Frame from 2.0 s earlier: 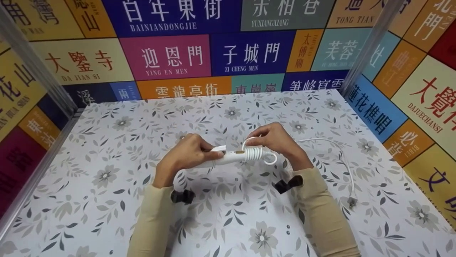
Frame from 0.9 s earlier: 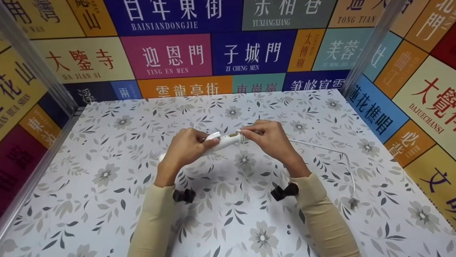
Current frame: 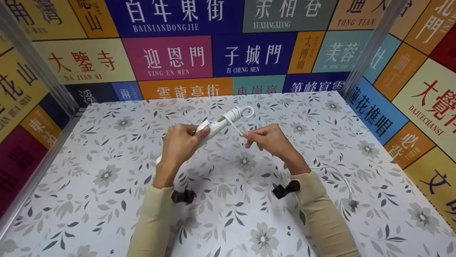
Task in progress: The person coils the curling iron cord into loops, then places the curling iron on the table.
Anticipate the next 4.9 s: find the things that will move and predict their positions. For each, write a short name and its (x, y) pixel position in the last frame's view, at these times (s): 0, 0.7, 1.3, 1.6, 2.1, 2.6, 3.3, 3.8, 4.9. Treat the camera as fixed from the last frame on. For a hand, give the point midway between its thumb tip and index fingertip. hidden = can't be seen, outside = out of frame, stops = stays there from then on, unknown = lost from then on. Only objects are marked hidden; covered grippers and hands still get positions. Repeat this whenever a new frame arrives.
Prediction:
white curling iron with cord: (207, 135) (208, 134) (214, 138) (217, 143) (223, 148) (225, 152) (224, 155) (220, 145) (212, 134)
left hand: (211, 128) (213, 125) (217, 129) (221, 134) (226, 141) (229, 145) (230, 150) (224, 140) (217, 130)
right hand: (248, 134) (250, 139) (253, 142) (253, 136) (253, 126) (255, 126) (257, 124) (251, 125) (251, 130)

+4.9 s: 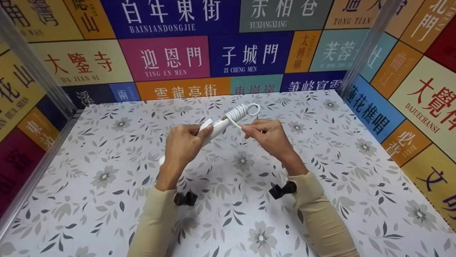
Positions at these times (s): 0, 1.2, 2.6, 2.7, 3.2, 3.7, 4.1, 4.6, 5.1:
white curling iron with cord: (209, 134) (212, 134) (222, 158) (222, 162) (221, 159) (217, 151) (214, 144) (208, 138) (199, 131)
left hand: (214, 130) (217, 126) (226, 151) (227, 153) (225, 152) (222, 143) (219, 136) (214, 129) (202, 121)
right hand: (248, 129) (249, 133) (251, 134) (251, 135) (248, 134) (244, 133) (243, 131) (244, 135) (243, 139)

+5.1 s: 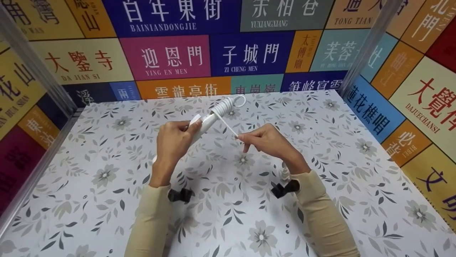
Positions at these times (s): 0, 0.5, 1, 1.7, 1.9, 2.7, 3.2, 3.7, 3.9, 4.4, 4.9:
white curling iron with cord: (199, 130) (199, 129) (207, 137) (217, 156) (219, 159) (220, 158) (221, 159) (215, 147) (213, 143) (208, 136) (195, 131)
left hand: (203, 120) (203, 119) (213, 127) (222, 147) (224, 151) (225, 152) (227, 153) (222, 137) (220, 134) (215, 126) (200, 118)

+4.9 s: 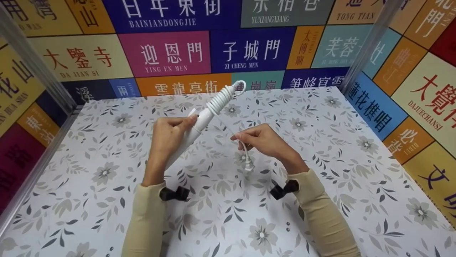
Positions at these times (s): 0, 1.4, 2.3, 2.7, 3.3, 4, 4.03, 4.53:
white curling iron with cord: (195, 128) (213, 147) (217, 165) (214, 154) (208, 141) (206, 139) (207, 139) (213, 145)
left hand: (200, 115) (216, 140) (224, 157) (220, 146) (215, 131) (214, 127) (215, 127) (221, 134)
right hand: (240, 136) (249, 139) (246, 136) (245, 135) (243, 137) (240, 145) stops

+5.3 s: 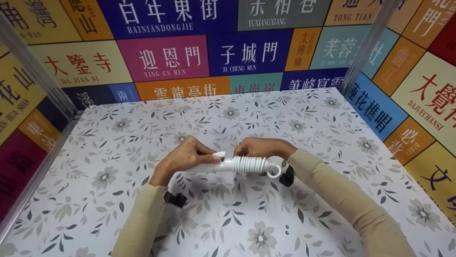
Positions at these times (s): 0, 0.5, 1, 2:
left hand: (226, 156) (227, 168) (230, 158) (230, 157)
right hand: (243, 162) (241, 160) (239, 150) (242, 144)

